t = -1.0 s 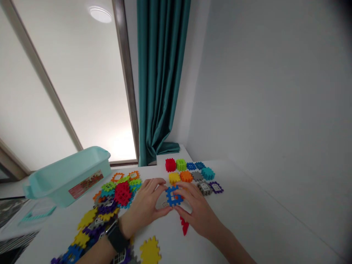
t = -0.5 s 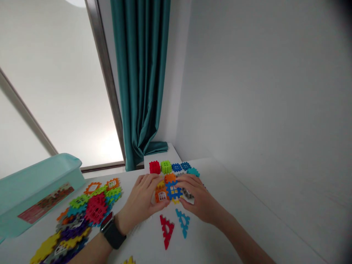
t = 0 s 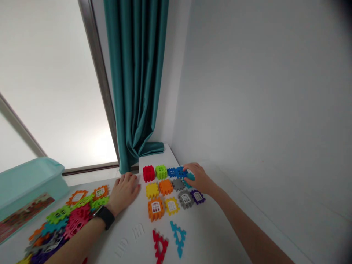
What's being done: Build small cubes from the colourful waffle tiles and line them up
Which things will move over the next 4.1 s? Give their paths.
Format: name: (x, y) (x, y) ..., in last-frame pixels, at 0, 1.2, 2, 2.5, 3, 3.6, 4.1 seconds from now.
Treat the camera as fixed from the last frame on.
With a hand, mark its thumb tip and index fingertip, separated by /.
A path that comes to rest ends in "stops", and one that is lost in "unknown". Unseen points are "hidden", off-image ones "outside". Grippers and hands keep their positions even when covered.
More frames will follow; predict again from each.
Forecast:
blue square window tile: (182, 172) (179, 167) (175, 171) (175, 171) (179, 171) stops
left hand: (137, 185)/(137, 181) (139, 185)/(138, 181) (139, 185)/(139, 181) (139, 185)/(138, 181) (138, 185)/(138, 181) (136, 191)/(138, 186) (116, 208)/(121, 203)
right hand: (187, 178)/(183, 173) (183, 169)/(177, 162) (178, 176)/(170, 165) (178, 176)/(169, 166) (179, 175)/(172, 166) (171, 192)/(162, 186) (146, 210)/(134, 204)

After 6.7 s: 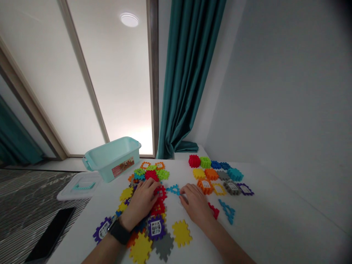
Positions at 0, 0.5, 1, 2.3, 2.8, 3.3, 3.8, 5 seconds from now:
red square window tile: (161, 193) (166, 193) (167, 195) (168, 191) (170, 193) stops
red square window tile: (158, 208) (158, 208) (158, 208) (167, 195) (170, 190) (169, 195) (169, 189) (168, 187)
left hand: (156, 194)/(161, 189) (159, 189)/(161, 187) (161, 190)/(164, 187) (167, 200)/(165, 185) (166, 203)/(166, 187) (165, 203)/(166, 188) (165, 204)/(168, 186) (165, 198)/(167, 199)
right hand: (183, 196)/(181, 197) (176, 205)/(171, 186) (176, 201)/(168, 188) (175, 202)/(174, 185) (178, 202)/(175, 188) (178, 198)/(174, 189) (181, 197)/(173, 191) (182, 192)/(179, 194)

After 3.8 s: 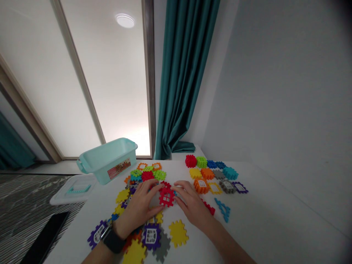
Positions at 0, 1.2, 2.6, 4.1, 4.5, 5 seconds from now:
red square window tile: (167, 197) (166, 194) (164, 195) (183, 172) (188, 159) (194, 156)
left hand: (161, 205)/(164, 187) (161, 199)/(163, 200) (164, 206)/(160, 193) (177, 181)/(177, 171) (185, 166)/(184, 160) (190, 160)/(188, 157)
right hand: (177, 197)/(170, 191) (178, 192)/(175, 194) (174, 202)/(169, 197) (206, 183)/(200, 177) (220, 183)/(215, 177) (222, 183)/(216, 178)

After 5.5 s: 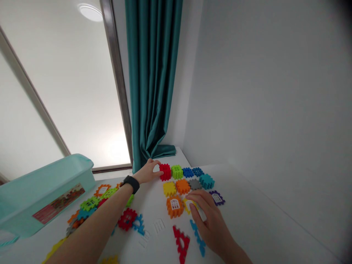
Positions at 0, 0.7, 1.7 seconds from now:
left hand: (163, 173)/(162, 167) (163, 174)/(161, 167) (131, 211)/(137, 206)
right hand: (192, 205)/(185, 201) (192, 205)/(185, 201) (172, 223)/(162, 219)

